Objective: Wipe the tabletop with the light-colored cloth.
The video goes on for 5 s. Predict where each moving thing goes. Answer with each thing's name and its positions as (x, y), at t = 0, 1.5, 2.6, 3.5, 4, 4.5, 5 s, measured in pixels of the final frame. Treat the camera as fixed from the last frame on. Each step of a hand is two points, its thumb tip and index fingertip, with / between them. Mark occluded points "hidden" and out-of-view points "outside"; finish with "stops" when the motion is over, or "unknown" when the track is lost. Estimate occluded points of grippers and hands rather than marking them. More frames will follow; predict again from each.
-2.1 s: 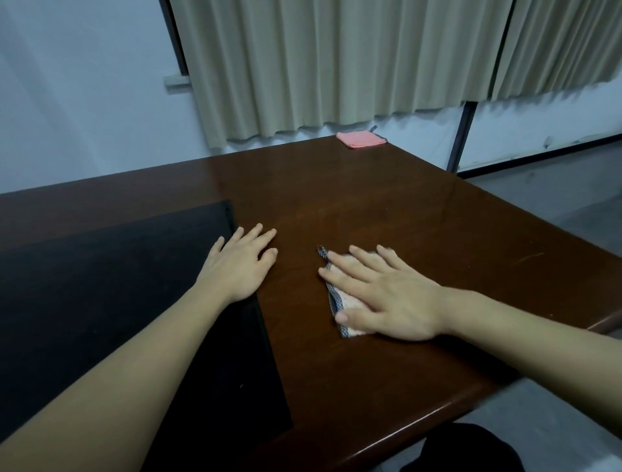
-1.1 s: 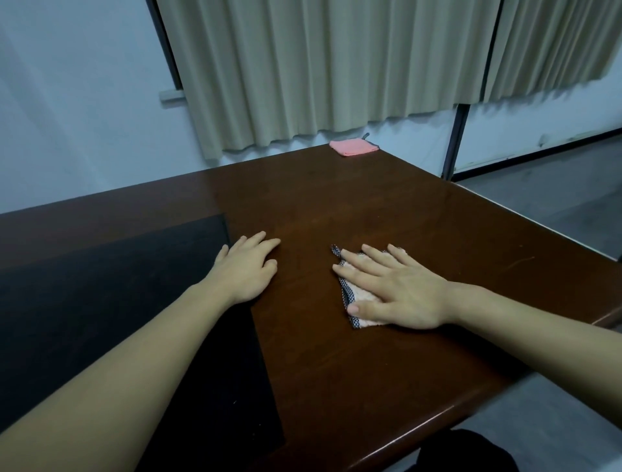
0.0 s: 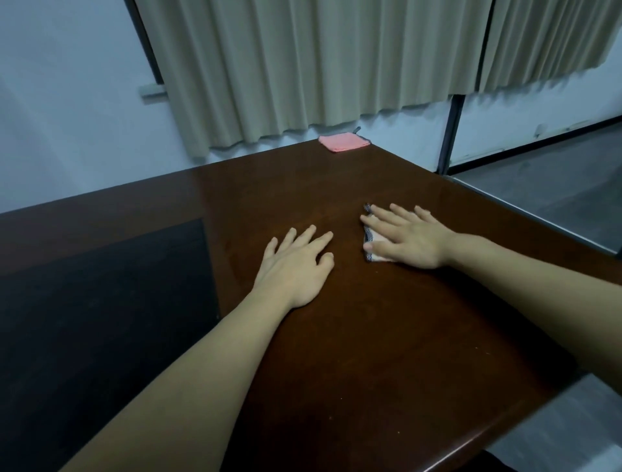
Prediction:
pale pink cloth with dark checkered trim: (393, 237) (427, 287) (456, 247) (488, 277) (474, 216) (522, 301) (560, 279)
left hand: (331, 249)/(330, 228) (331, 249)/(332, 229) (371, 244)/(370, 224) (384, 249)/(377, 227) (385, 249)/(378, 227) (384, 249)/(377, 227) (407, 262)/(397, 243)
right hand: (364, 244)/(362, 215) (405, 299)/(380, 256) (432, 251)/(420, 220) (471, 287)/(439, 245) (444, 219)/(447, 196) (503, 312)/(460, 260) (540, 282)/(506, 239)

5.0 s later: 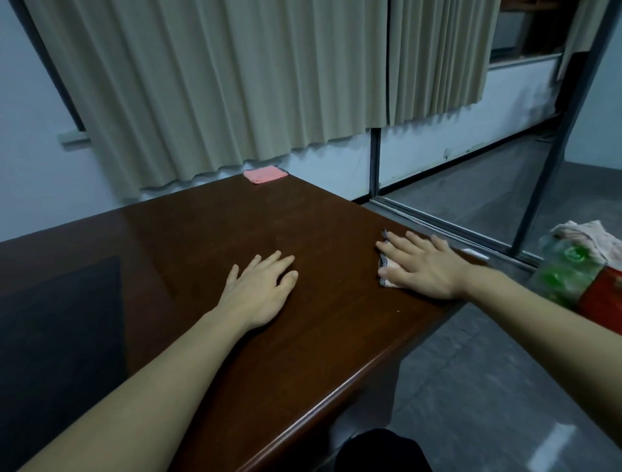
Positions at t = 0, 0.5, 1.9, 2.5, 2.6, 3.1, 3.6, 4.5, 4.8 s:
pale pink cloth with dark checkered trim: (404, 265) (432, 265) (322, 352) (324, 272) (314, 300) (314, 304) (291, 330) (271, 354) (281, 302)
left hand: (295, 268)/(293, 254) (294, 275)/(293, 257) (229, 288)/(232, 269) (229, 289)/(232, 269) (229, 289)/(232, 270) (229, 289)/(232, 270) (228, 288)/(231, 268) (212, 289)/(221, 268) (163, 319)/(173, 295)
right hand: (380, 267)/(376, 240) (413, 270)/(400, 240) (285, 385)/(271, 321) (292, 281)/(293, 253) (285, 314)/(276, 277) (280, 320)/(271, 282) (247, 360)/(244, 308) (219, 390)/(226, 326) (240, 320)/(247, 282)

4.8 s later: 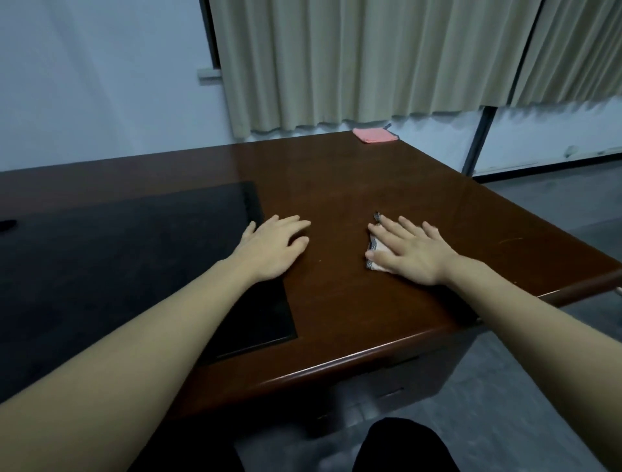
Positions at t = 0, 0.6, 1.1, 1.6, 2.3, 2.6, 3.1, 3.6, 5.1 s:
pale pink cloth with dark checkered trim: (397, 249) (389, 271) (367, 310) (350, 252) (317, 253) (294, 322) (286, 261) (293, 283) (232, 267)
left hand: (306, 234)/(309, 220) (298, 248)/(300, 230) (297, 246)/(298, 227) (291, 239)/(292, 219) (222, 254)/(225, 236) (222, 254)/(225, 235) (221, 253)/(223, 233) (251, 246)/(255, 231) (249, 262)/(245, 234)
right hand: (366, 252)/(369, 225) (360, 277)/(354, 243) (332, 330)/(320, 278) (316, 257)/(326, 228) (283, 261)/(292, 231) (255, 354)/(246, 294) (247, 271)/(256, 237) (308, 258)/(317, 229) (284, 260)/(284, 239)

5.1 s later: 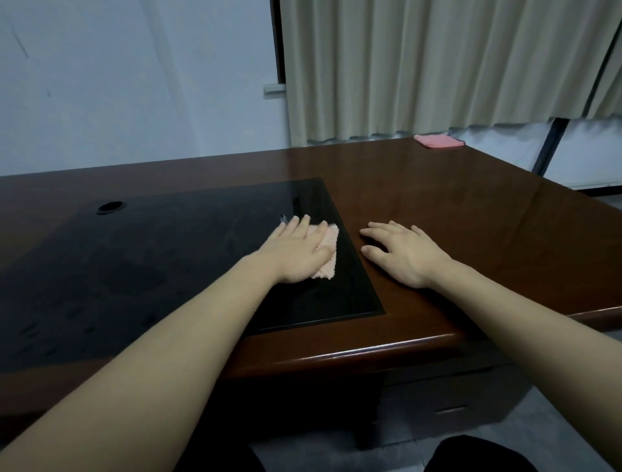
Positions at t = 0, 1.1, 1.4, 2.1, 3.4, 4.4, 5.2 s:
pale pink cloth with dark checkered trim: (309, 250) (315, 287) (288, 257) (255, 244) (242, 323) (209, 259) (179, 249)
left hand: (329, 244)/(322, 220) (341, 279)/(332, 244) (311, 251)/(303, 227) (275, 238)/(267, 218) (264, 320)/(269, 274) (231, 251)/(230, 230) (196, 239)/(200, 220)
right hand: (363, 244)/(360, 227) (369, 243)/(363, 228) (369, 243)/(363, 229) (320, 249)/(320, 234) (323, 249)/(322, 232) (323, 249)/(321, 232) (250, 240)/(252, 227)

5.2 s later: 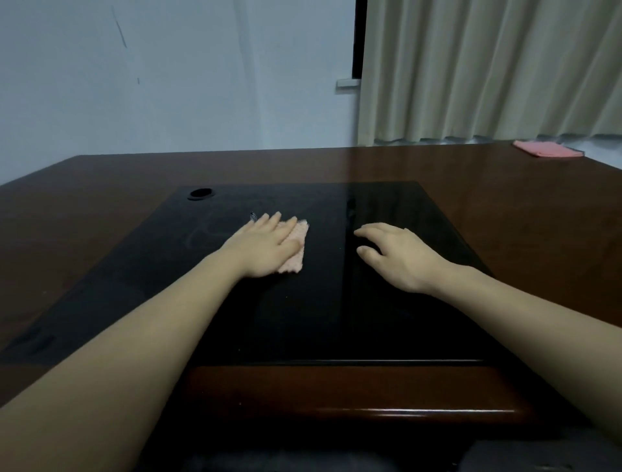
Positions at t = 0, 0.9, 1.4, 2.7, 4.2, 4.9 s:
pale pink cloth with dark checkered trim: (275, 245) (270, 287) (277, 365) (242, 243) (196, 337) (185, 346)
left hand: (301, 239)/(295, 216) (303, 279)/(293, 245) (314, 365)/(313, 300) (268, 235)/(258, 216) (229, 331)/(233, 280) (218, 339)/(226, 288)
right hand: (359, 245)/(355, 230) (362, 247)/(357, 232) (362, 248)/(357, 233) (361, 248)/(356, 232) (302, 256)/(300, 239) (302, 258)/(301, 239)

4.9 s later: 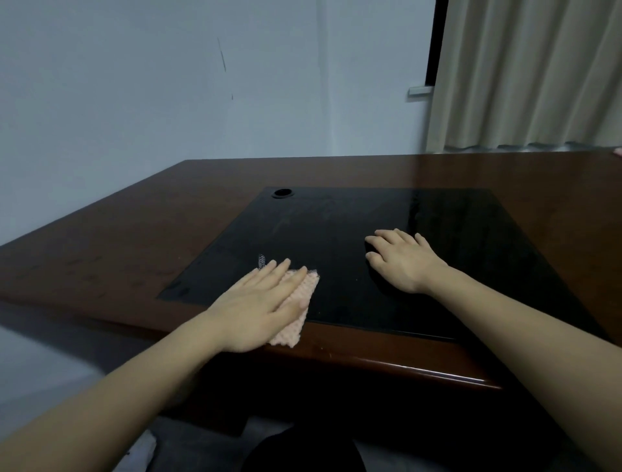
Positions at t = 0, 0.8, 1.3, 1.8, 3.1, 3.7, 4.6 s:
pale pink cloth with dark checkered trim: (278, 305) (288, 289) (272, 252) (259, 294) (228, 247) (223, 283) (212, 294)
left hand: (303, 302)/(308, 266) (311, 282)/(315, 253) (297, 244)/(289, 226) (278, 290)/(286, 257) (247, 240)/(244, 222) (245, 275)/(251, 245) (233, 288)/(239, 255)
right hand: (369, 250)/(368, 235) (367, 250)/(366, 236) (370, 251)/(368, 236) (324, 240)/(322, 226) (312, 244)/(310, 232) (278, 236)/(283, 225) (280, 236)/(285, 226)

